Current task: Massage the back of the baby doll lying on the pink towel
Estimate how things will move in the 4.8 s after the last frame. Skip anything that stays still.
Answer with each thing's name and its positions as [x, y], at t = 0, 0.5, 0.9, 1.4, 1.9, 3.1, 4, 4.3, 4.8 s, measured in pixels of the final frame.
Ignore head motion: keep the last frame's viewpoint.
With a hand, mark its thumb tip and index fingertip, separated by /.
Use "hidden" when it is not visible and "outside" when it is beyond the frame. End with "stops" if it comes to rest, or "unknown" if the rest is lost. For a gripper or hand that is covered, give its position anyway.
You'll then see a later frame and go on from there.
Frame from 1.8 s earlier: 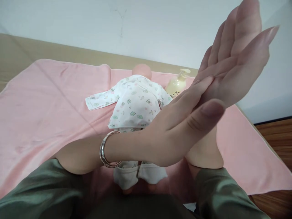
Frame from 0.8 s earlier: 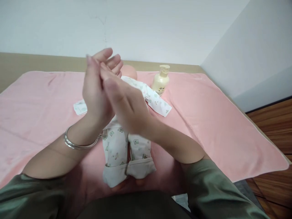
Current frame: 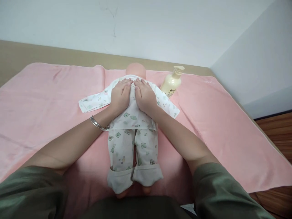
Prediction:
left hand: [128, 83]/[135, 82] [123, 88]/[129, 82] [123, 83]/[129, 82] [118, 80]/[129, 82] [121, 85]/[128, 81] [120, 82]/[129, 82] [127, 82]/[129, 79] [133, 90]/[134, 82] [128, 85]/[130, 80]
right hand: [136, 86]/[132, 80] [129, 97]/[123, 87] [133, 92]/[137, 80] [132, 83]/[128, 80] [132, 87]/[128, 82] [138, 82]/[132, 78] [134, 92]/[136, 82] [138, 85]/[141, 78] [133, 92]/[136, 82]

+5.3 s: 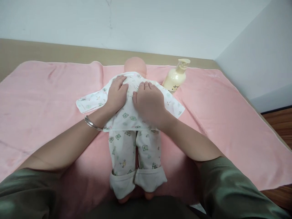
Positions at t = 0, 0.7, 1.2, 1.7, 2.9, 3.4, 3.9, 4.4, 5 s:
left hand: [126, 85]/[128, 76] [131, 87]/[134, 78] [129, 84]/[133, 80] unknown
right hand: [136, 89]/[142, 82] [140, 80]/[141, 79] [138, 87]/[141, 80] [134, 93]/[135, 81] [134, 87]/[138, 75] [134, 91]/[138, 80] [137, 86]/[139, 75] [135, 88]/[135, 92] [136, 84]/[138, 76]

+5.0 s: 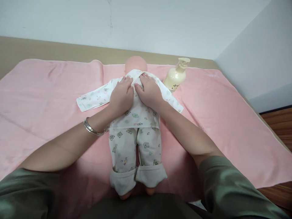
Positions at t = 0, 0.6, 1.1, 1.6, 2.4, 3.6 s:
left hand: [131, 87]/[134, 78] [128, 84]/[132, 77] [127, 84]/[131, 75] [128, 84]/[132, 76] [128, 85]/[132, 76] [169, 34]/[181, 46]
right hand: [136, 83]/[139, 75] [134, 89]/[133, 79] [141, 80]/[139, 59] [136, 86]/[135, 71] [135, 86]/[132, 70] [177, 51]/[167, 64]

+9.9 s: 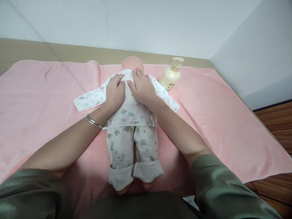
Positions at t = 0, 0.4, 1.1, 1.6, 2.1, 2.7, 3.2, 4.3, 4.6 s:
right hand: [128, 81]/[132, 71] [126, 87]/[123, 77] [131, 82]/[133, 72] [128, 86]/[124, 77] [125, 93]/[123, 80] [127, 89]/[130, 77] [130, 84]/[128, 75] [130, 87]/[131, 76] [131, 86]/[131, 76]

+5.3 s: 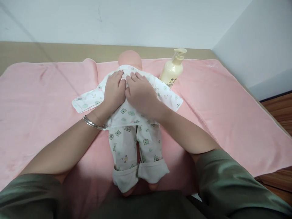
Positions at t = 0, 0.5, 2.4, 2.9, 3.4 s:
left hand: [124, 78]/[127, 72] [124, 81]/[126, 72] [129, 81]/[131, 74] [125, 77]/[127, 74] [129, 80]/[129, 78]
right hand: [129, 87]/[128, 75] [132, 80]/[134, 72] [135, 75]/[134, 76] [129, 86]/[129, 75] [133, 76]/[135, 79]

